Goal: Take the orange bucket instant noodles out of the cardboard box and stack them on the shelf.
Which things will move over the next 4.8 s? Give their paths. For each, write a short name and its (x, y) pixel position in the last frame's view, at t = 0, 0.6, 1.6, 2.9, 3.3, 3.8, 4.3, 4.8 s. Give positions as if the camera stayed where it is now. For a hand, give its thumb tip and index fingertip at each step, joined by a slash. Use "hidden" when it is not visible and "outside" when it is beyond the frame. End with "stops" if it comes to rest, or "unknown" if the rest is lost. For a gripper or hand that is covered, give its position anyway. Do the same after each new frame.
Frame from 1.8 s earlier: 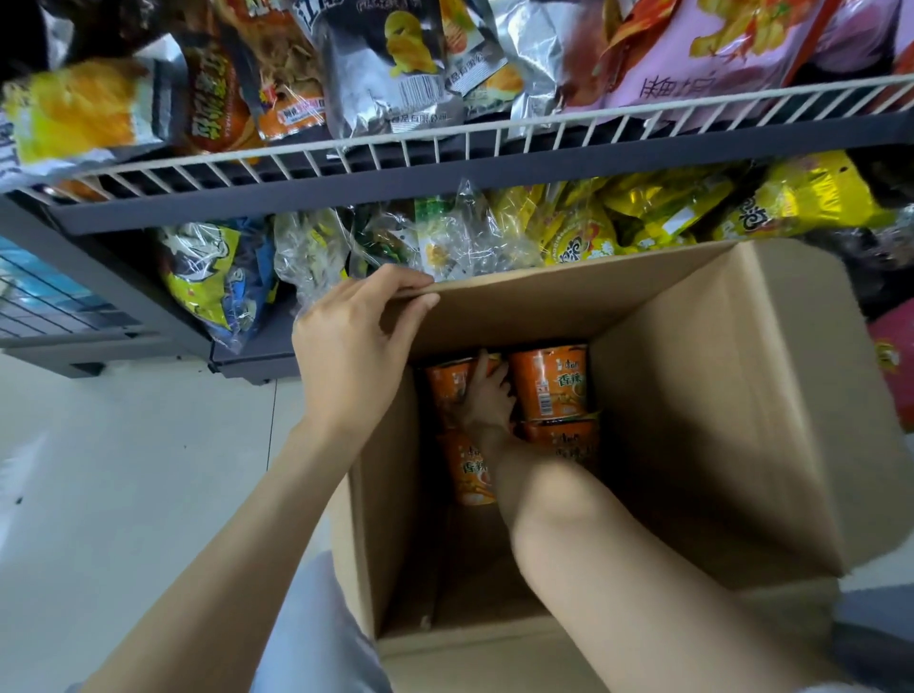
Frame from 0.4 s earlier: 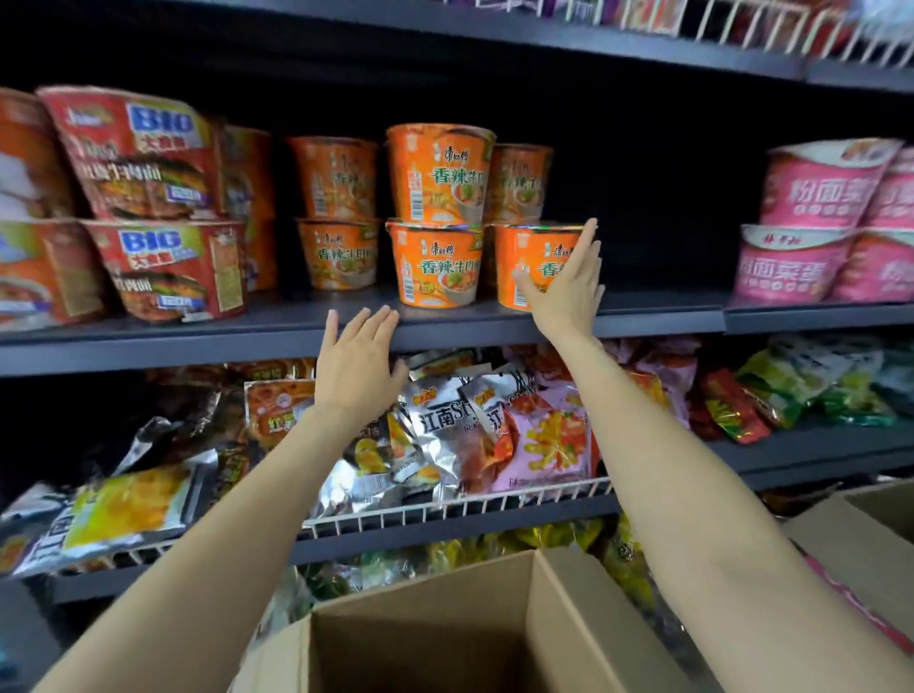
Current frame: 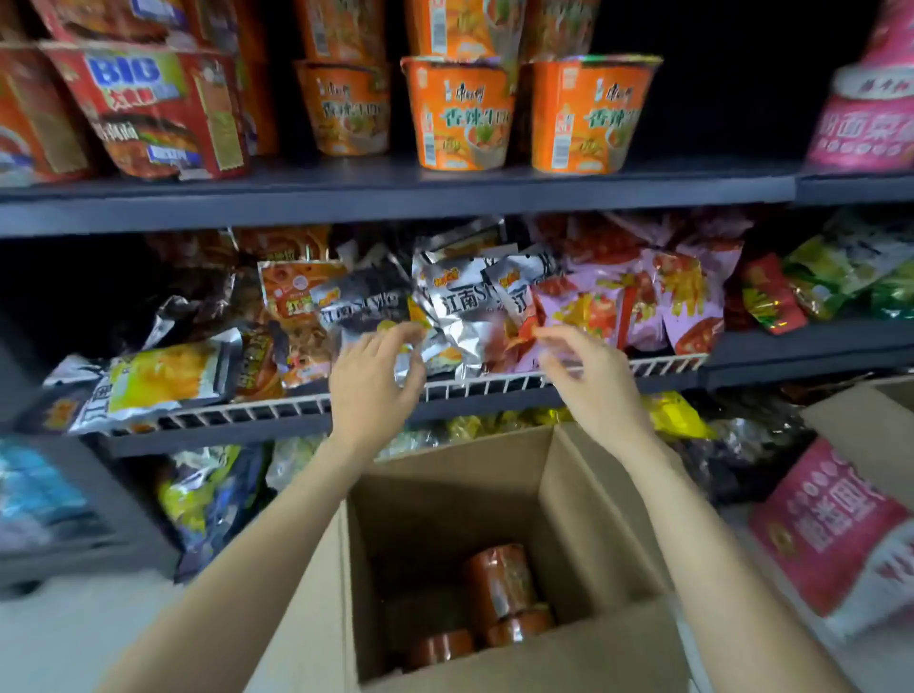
open brown cardboard box: (493, 572) (537, 661) (613, 621) (568, 470) (568, 470) (576, 596) outside outside
orange noodle bucket: (498, 579) (498, 579) (538, 561) outside outside hidden hidden hidden
left hand: (421, 352)/(421, 333) (457, 491)/(442, 483) (502, 489)/(486, 483) (515, 198)/(509, 170) (505, 206)/(512, 167) (479, 443)/(475, 420) (521, 524)/(515, 509) (511, 525)/(506, 512)
right hand: (542, 352)/(532, 331) (577, 569)/(571, 549) (526, 571)/(570, 533) outside (599, 36)/outside (586, 479)/(574, 474) (536, 585)/(526, 567) (543, 628)/(540, 635)

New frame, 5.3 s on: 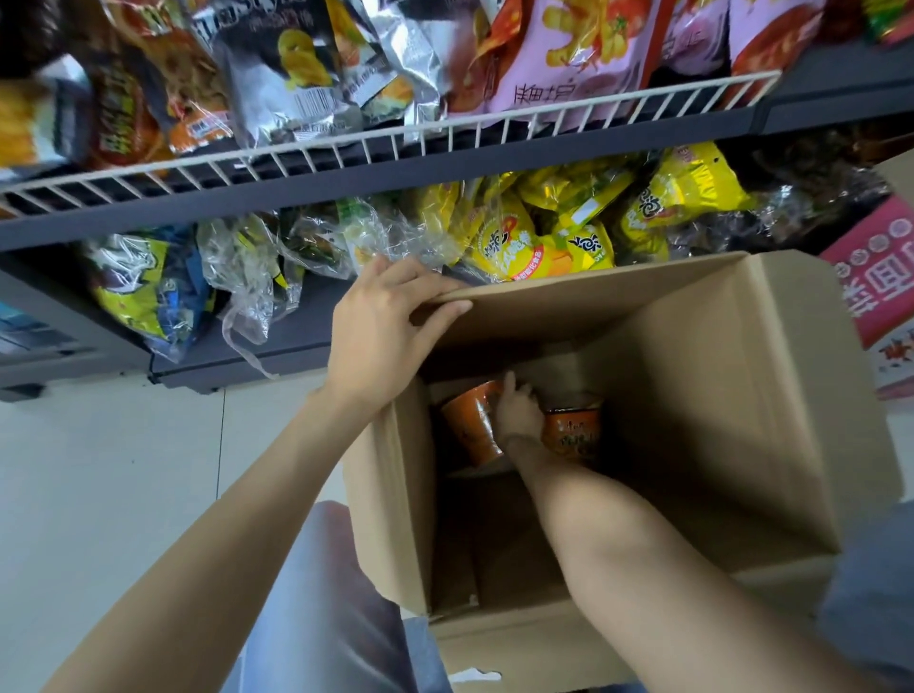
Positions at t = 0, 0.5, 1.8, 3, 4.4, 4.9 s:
open brown cardboard box: (614, 457) (614, 461) (630, 210) (587, 459) (616, 120) (616, 120)
orange noodle bucket: (477, 420) (468, 415) hidden hidden outside outside
orange noodle bucket: (571, 430) (571, 430) (571, 430) (571, 430) outside hidden
right hand: (501, 404)/(513, 368) (465, 448)/(460, 371) unknown

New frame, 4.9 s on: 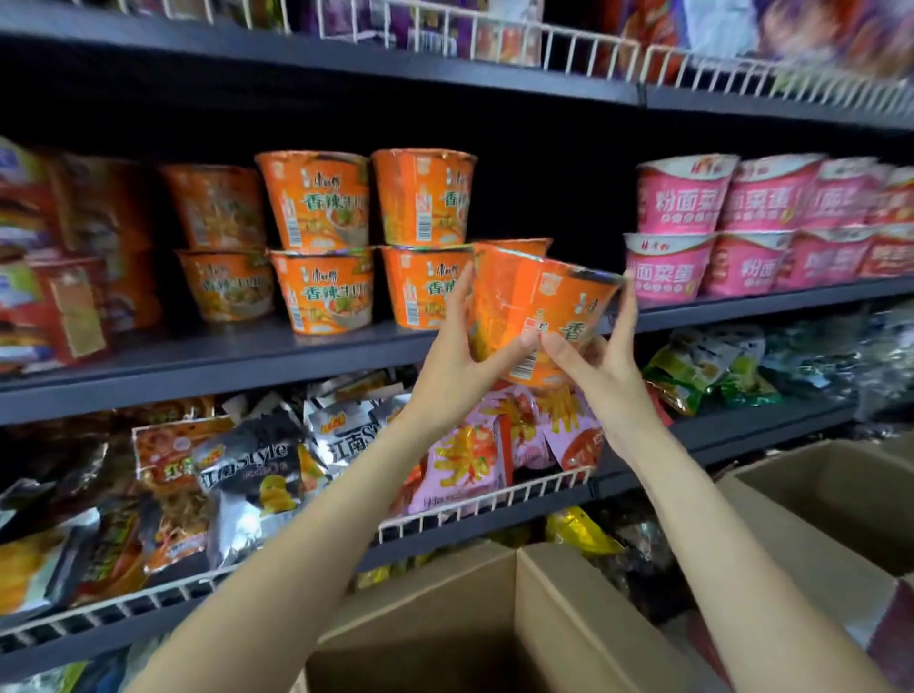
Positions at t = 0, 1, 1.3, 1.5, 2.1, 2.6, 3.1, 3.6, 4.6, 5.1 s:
orange noodle bucket: (507, 254) (511, 274) stops
orange noodle bucket: (540, 314) (511, 200) (518, 199) (498, 200) stops
orange noodle bucket: (216, 207) (216, 207) (216, 207) (216, 207) (216, 207) (216, 207) (196, 204) (187, 206) (185, 210) (153, 208)
orange noodle bucket: (228, 284) (228, 284) (228, 284) (228, 284) (228, 284) (214, 281) (220, 286) (228, 287) (207, 284) (206, 279)
left hand: (535, 333)/(475, 259) (438, 310)/(409, 255) (436, 310)/(408, 256) (427, 302)/(405, 261) (217, 316)/(200, 293) (232, 284)/(161, 225) (223, 287)/(171, 238) (216, 283)/(183, 243) (185, 289)/(181, 248) (341, 279)/(267, 240)
right hand: (544, 338)/(627, 267) (488, 258)/(550, 212) (506, 257)/(554, 215) (475, 284)/(481, 254) (365, 345)/(355, 306) (235, 276)/(211, 235) (234, 283)/(210, 228) (189, 212)/(189, 149) (234, 299)/(206, 242) (344, 302)/(365, 248)

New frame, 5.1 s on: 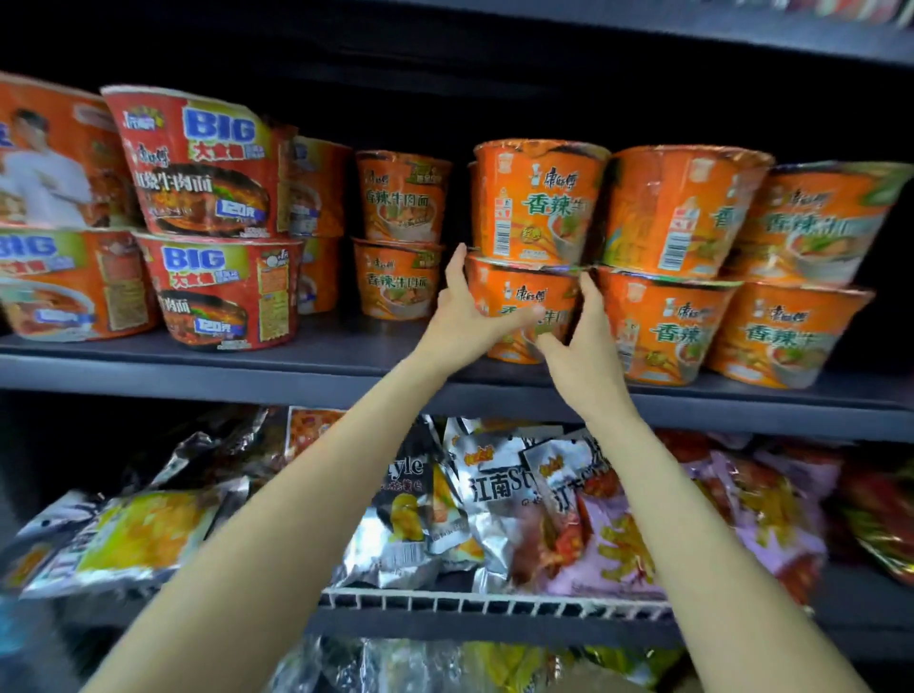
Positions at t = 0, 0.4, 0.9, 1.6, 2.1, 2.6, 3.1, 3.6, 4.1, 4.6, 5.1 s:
orange noodle bucket: (663, 326) (663, 326) (663, 326) (663, 326) (663, 326) (663, 326) (663, 326) (663, 326) (663, 326) (663, 326) (598, 322)
orange noodle bucket: (683, 210) (683, 210) (683, 210) (683, 210) (683, 210) (683, 210) (683, 210) (683, 210) (683, 210) (683, 210) (621, 200)
orange noodle bucket: (537, 201) (457, 189) (390, 186) (373, 186) stops
orange noodle bucket: (523, 307) (447, 309) (385, 299) (372, 299) stops
orange noodle bucket: (520, 207) (520, 207) (520, 207) (520, 207) (520, 207) (516, 205) (501, 206) (502, 201) (495, 202) (521, 207) (521, 207)
left hand: (549, 304)/(462, 242) (448, 322)/(375, 238) (402, 315)/(318, 243) (402, 310)/(305, 239) (403, 308)/(304, 239) (450, 314)/(458, 289) (499, 298)/(491, 244) (489, 308)/(476, 241) (491, 308)/(478, 241) (597, 275)/(572, 246) (657, 318)/(539, 233)
right hand: (540, 330)/(577, 266) (472, 308)/(522, 235) (418, 292)/(437, 238) (342, 215)/(447, 150) (468, 267)/(488, 223) (519, 256)/(513, 239) (518, 230)/(524, 209) (486, 217)/(556, 165) (474, 223)/(542, 168) (731, 311)/(704, 297) (627, 337)/(673, 272)

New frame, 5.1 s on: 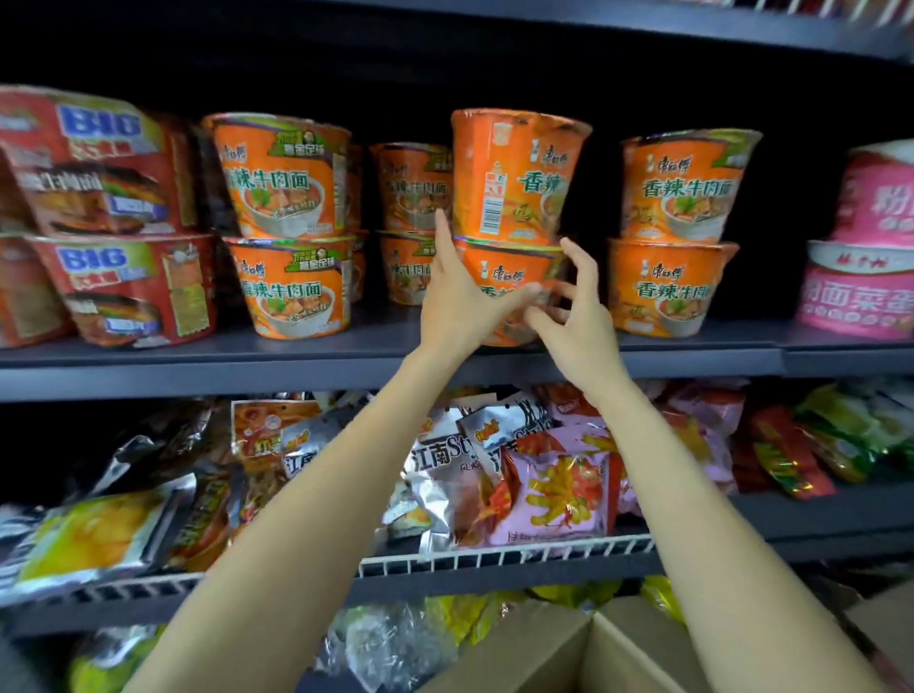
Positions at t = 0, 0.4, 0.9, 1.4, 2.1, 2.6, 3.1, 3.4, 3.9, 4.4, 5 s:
orange noodle bucket: (506, 291) (430, 286) stops
orange noodle bucket: (514, 176) (425, 180) stops
orange noodle bucket: (506, 191) (506, 191) (506, 191) (506, 191) (506, 191) (506, 191) (529, 189) (515, 188) stops
left hand: (545, 283)/(439, 211) (453, 276)/(357, 230) (443, 290)/(354, 218) (442, 293)/(363, 221) (427, 294)/(352, 218) (412, 296)/(350, 219) (440, 284)/(425, 237) (427, 294)/(424, 236) (413, 296)/(423, 238) (410, 302)/(425, 238) (410, 305)/(425, 239)
right hand: (524, 303)/(559, 240) (452, 297)/(473, 231) (465, 228)/(494, 186) (393, 197)/(495, 133) (429, 220)/(481, 177) (444, 226)/(495, 181) (525, 254)/(525, 218) (537, 241)/(535, 226) (529, 268)/(515, 218) (497, 211)/(567, 164) (503, 216)/(549, 172)

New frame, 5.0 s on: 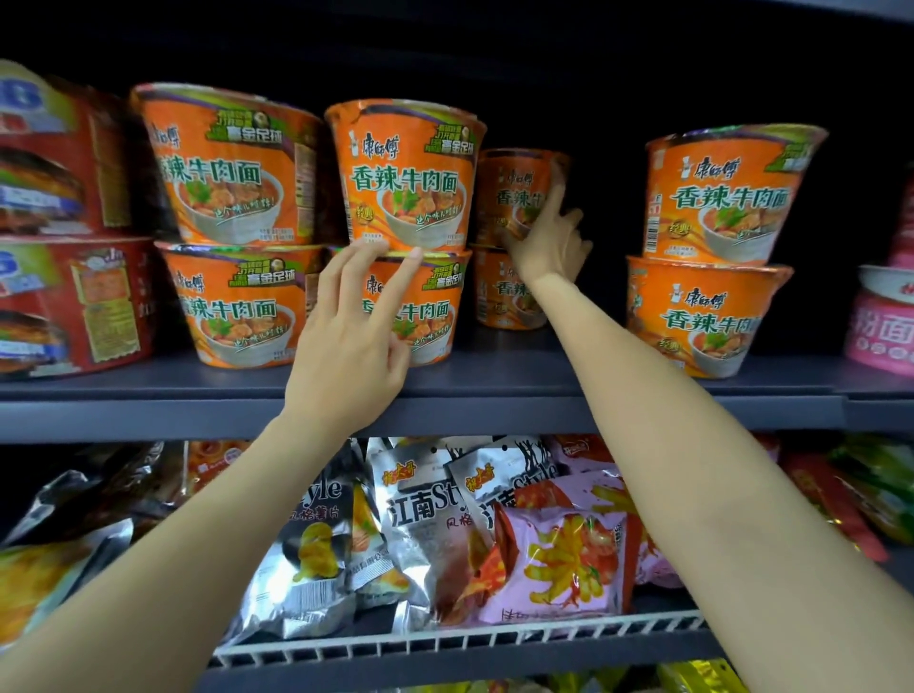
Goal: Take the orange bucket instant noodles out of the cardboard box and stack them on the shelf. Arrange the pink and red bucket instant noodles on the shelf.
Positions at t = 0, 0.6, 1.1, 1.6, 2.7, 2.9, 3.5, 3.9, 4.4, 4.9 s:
orange noodle bucket: (703, 314) (674, 316) (658, 314) (539, 308) (548, 312) (551, 311) (533, 313) stops
orange noodle bucket: (727, 194) (727, 194) (691, 193) (561, 191) (552, 186) (551, 202) stops
pink noodle bucket: (883, 317) (883, 317) (883, 317) (883, 317) (883, 317) (883, 317) (883, 317) (883, 317) (883, 317) outside
left hand: (387, 330)/(407, 251) (391, 316)/(410, 259) (646, 346)/(616, 248) (520, 335)/(508, 255) (547, 347)/(524, 254) (548, 332)/(536, 250) (541, 367)/(517, 365) (736, 332)/(728, 337) outside outside/(848, 257)
right hand: (505, 227)/(560, 179) (694, 266)/(698, 239) (637, 311)/(736, 249) (521, 311)/(602, 245) (538, 217)/(623, 157) (571, 247)/(638, 178) (632, 371)/(626, 380) (803, 347)/(781, 332) outside outside

